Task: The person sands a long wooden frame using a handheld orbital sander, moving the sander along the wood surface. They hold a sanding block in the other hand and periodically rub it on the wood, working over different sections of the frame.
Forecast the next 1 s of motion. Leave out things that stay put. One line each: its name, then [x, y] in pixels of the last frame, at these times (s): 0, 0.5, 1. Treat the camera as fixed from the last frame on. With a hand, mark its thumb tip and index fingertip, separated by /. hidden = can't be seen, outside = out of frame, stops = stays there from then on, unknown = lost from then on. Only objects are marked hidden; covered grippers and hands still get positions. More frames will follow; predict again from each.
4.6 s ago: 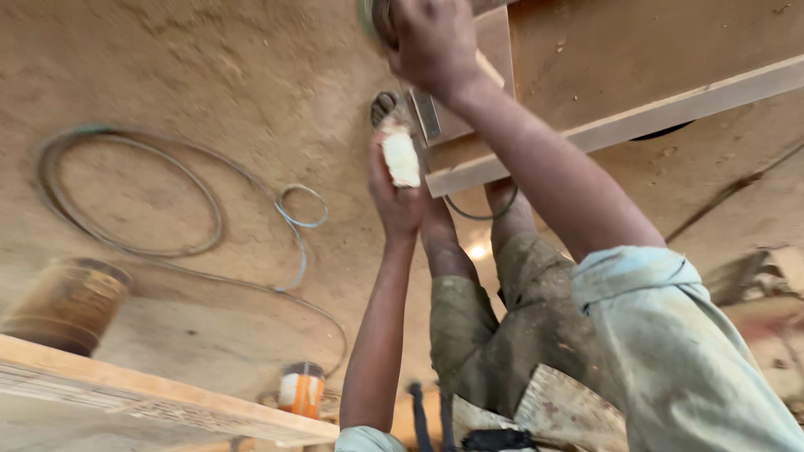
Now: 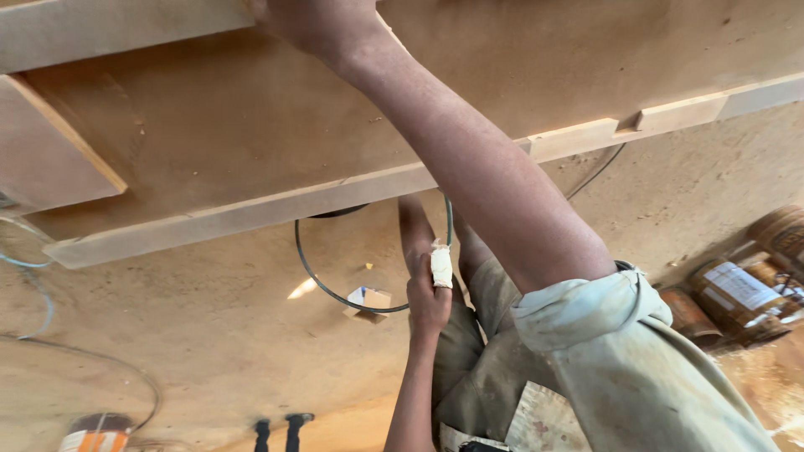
dark green air hose: [358, 306] [386, 302] hidden
left hand: [441, 269]/[437, 252] [469, 262]/[465, 245] [506, 71]/[474, 22]

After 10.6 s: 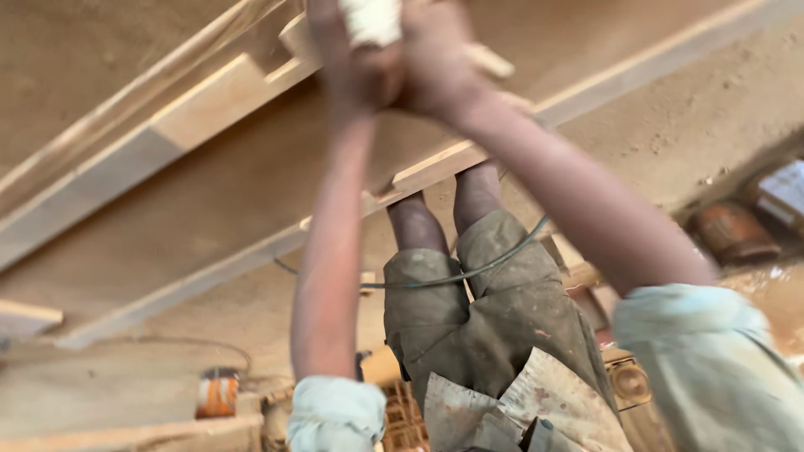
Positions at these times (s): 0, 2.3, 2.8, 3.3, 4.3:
handheld orbital sander: [471, 53] outside outside outside outside
dark green air hose: [446, 279] [575, 235] outside [675, 143] [761, 148]
left hand: [364, 52]/outside outside outside outside outside
right hand: [376, 67]/outside outside outside outside outside

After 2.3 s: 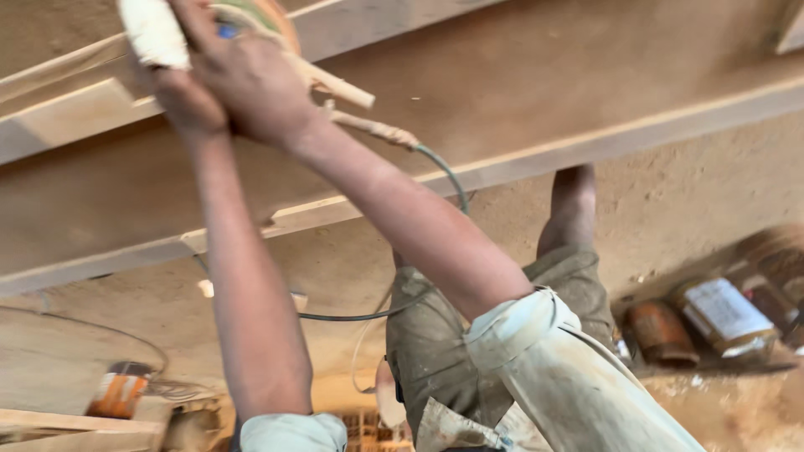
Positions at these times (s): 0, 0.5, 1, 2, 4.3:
handheld orbital sander: [258, 30] outside outside outside outside
dark green air hose: [396, 310] [627, 239] [526, 245] [546, 269] [563, 251]
left hand: [164, 46]/[173, 8] outside outside outside [402, 8]/[399, 6]
right hand: [192, 58]/outside outside outside [460, 27]/outside [438, 42]/outside

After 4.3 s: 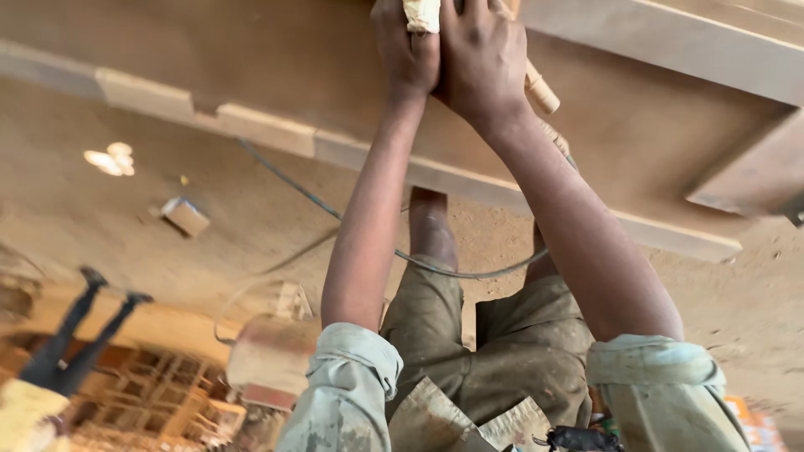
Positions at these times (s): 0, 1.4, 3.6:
handheld orbital sander: [510, 23] [614, 126] hidden
dark green air hose: [452, 274] [464, 318] [431, 245]
left hand: [425, 3]/[425, 0] [641, 179]/[665, 138] [422, 285]/[422, 265]
right hand: [441, 50]/[447, 7] [613, 156]/[607, 128] unknown

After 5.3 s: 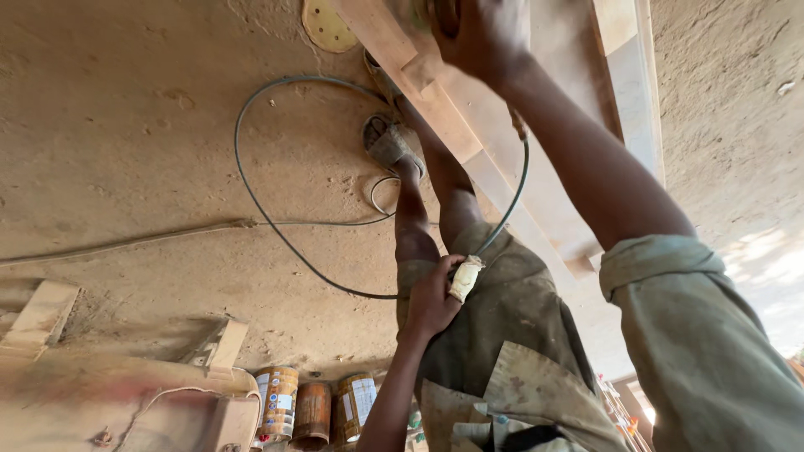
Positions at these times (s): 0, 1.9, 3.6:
handheld orbital sander: [441, 16] outside hidden
dark green air hose: [492, 236] [414, 146] outside
left hand: [461, 287]/[462, 258] [354, 208]/[355, 174] [167, 45]/outside
right hand: [429, 15]/[449, 1] outside unknown

